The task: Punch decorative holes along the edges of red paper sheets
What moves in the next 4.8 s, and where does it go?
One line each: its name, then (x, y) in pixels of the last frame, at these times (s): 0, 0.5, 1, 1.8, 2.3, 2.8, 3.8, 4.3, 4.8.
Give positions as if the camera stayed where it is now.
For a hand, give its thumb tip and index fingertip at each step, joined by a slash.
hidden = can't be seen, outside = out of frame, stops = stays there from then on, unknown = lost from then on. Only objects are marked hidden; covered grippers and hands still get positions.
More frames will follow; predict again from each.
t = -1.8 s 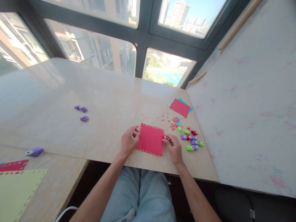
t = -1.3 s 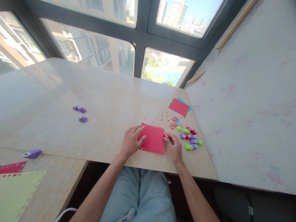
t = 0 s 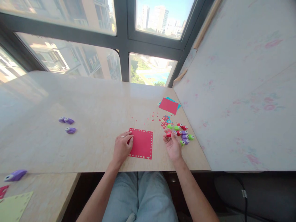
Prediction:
red paper sheet with punched edges: (141, 144) (137, 143) (136, 143) (132, 138) (134, 140) (138, 146) (139, 143) stops
red craft punch: (168, 134) (167, 134) (164, 136) (162, 132) (164, 132) (166, 133) (100, 156) (73, 136) (73, 136)
left hand: (132, 138)/(135, 137) (127, 140)/(127, 137) (144, 154)/(145, 143) (137, 144)/(137, 137) (141, 147)/(141, 142) (141, 148)/(142, 148) unknown
right hand: (172, 132)/(169, 130) (165, 135)/(166, 131) (161, 137)/(162, 133) (160, 134)/(161, 129) (166, 131)/(166, 129) (162, 133)/(165, 128) (96, 159)/(89, 165) (75, 147)/(65, 141) (119, 139)/(116, 137)

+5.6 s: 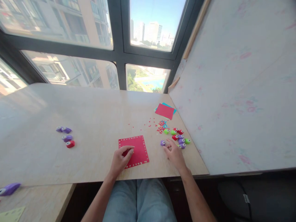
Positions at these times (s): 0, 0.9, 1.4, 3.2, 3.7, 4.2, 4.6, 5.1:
red paper sheet with punched edges: (134, 151) (133, 151) (134, 151) (133, 152) (133, 152) (133, 152) (130, 152) (127, 152)
purple craft punch: (163, 143) (149, 140) (150, 139) (150, 136) stops
left hand: (132, 150)/(134, 149) (144, 162)/(138, 142) (127, 150)/(126, 143) (120, 148)/(123, 150) (119, 148)/(122, 149) (110, 151)/(108, 148) (113, 155)/(112, 150) (116, 156)/(115, 151)
right hand: (165, 146)/(165, 139) (144, 141)/(149, 141) (146, 140)/(149, 139) unknown

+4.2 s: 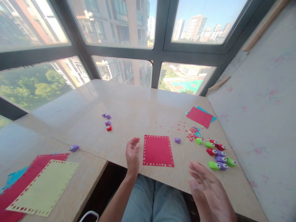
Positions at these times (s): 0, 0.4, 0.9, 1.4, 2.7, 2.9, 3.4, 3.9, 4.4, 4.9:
red paper sheet with punched edges: (158, 150) (155, 149) (153, 149) (156, 147) hidden hidden hidden (32, 197) hidden hidden
left hand: (138, 143)/(136, 139) (139, 147)/(139, 142) (141, 149)/(141, 144) (136, 149)/(138, 145) unknown
right hand: (191, 182)/(194, 167) (168, 158)/(170, 151) (165, 153)/(164, 150) (160, 151)/(159, 155) (165, 157)/(161, 156) (167, 157)/(162, 156) (168, 157)/(165, 155) (169, 157)/(166, 155) stops

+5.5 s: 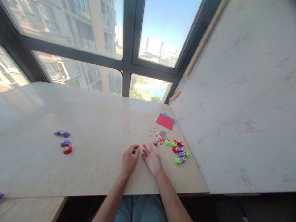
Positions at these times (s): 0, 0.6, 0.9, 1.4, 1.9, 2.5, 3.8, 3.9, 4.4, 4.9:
left hand: (138, 148)/(140, 148) (139, 150)/(141, 150) (129, 149)/(130, 147) (125, 148)/(126, 147) (131, 147)/(132, 146) stops
right hand: (147, 147)/(150, 142) (147, 154)/(149, 148) (131, 150)/(132, 144) (140, 132)/(136, 128) (131, 144)/(124, 138) (139, 147)/(133, 145) (157, 123)/(159, 123) (157, 122)/(159, 123) (158, 121)/(160, 123) (156, 122)/(159, 122)

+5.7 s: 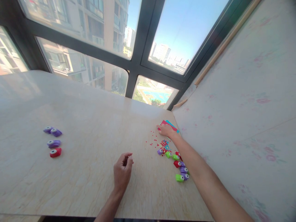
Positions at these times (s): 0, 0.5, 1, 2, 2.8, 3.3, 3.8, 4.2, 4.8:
plain red paper sheet: (167, 127) (167, 127) (167, 128) (165, 129) (153, 153) (125, 169) (129, 177) (130, 176) (131, 178)
left hand: (131, 156)/(132, 156) (131, 156)/(132, 156) (131, 157)/(132, 156) (132, 158)/(133, 157) (132, 162)/(135, 160) (100, 171)/(119, 164) (125, 178)/(121, 164) (124, 178)/(120, 164) (127, 177)/(121, 164)

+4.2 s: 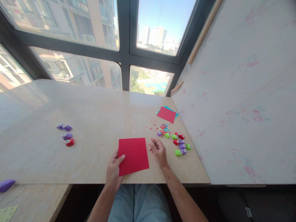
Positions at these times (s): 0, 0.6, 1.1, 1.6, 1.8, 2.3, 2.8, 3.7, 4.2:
purple craft punch: (160, 134) (159, 133) (153, 138) (153, 138) (154, 137) (156, 136) (155, 136) (149, 133) (149, 133)
plain red paper sheet: (133, 155) (135, 154) (137, 153) (142, 155) (144, 155) (154, 160) (137, 149) (135, 138) (134, 135)
left hand: (126, 155)/(123, 146) (128, 154)/(123, 146) (127, 154)/(124, 147) (130, 158)/(129, 149) (131, 156)/(128, 148) (148, 149)/(145, 140) (133, 139)/(136, 140) (133, 134)/(135, 134) (133, 133)/(136, 134)
right hand: (151, 143)/(151, 141) (160, 137)/(162, 128) (153, 139)/(152, 136) (154, 139)/(152, 137) (155, 139)/(155, 136) (156, 137)/(156, 134) (155, 138)/(155, 134) (150, 134)/(149, 131) (150, 134)/(148, 130)

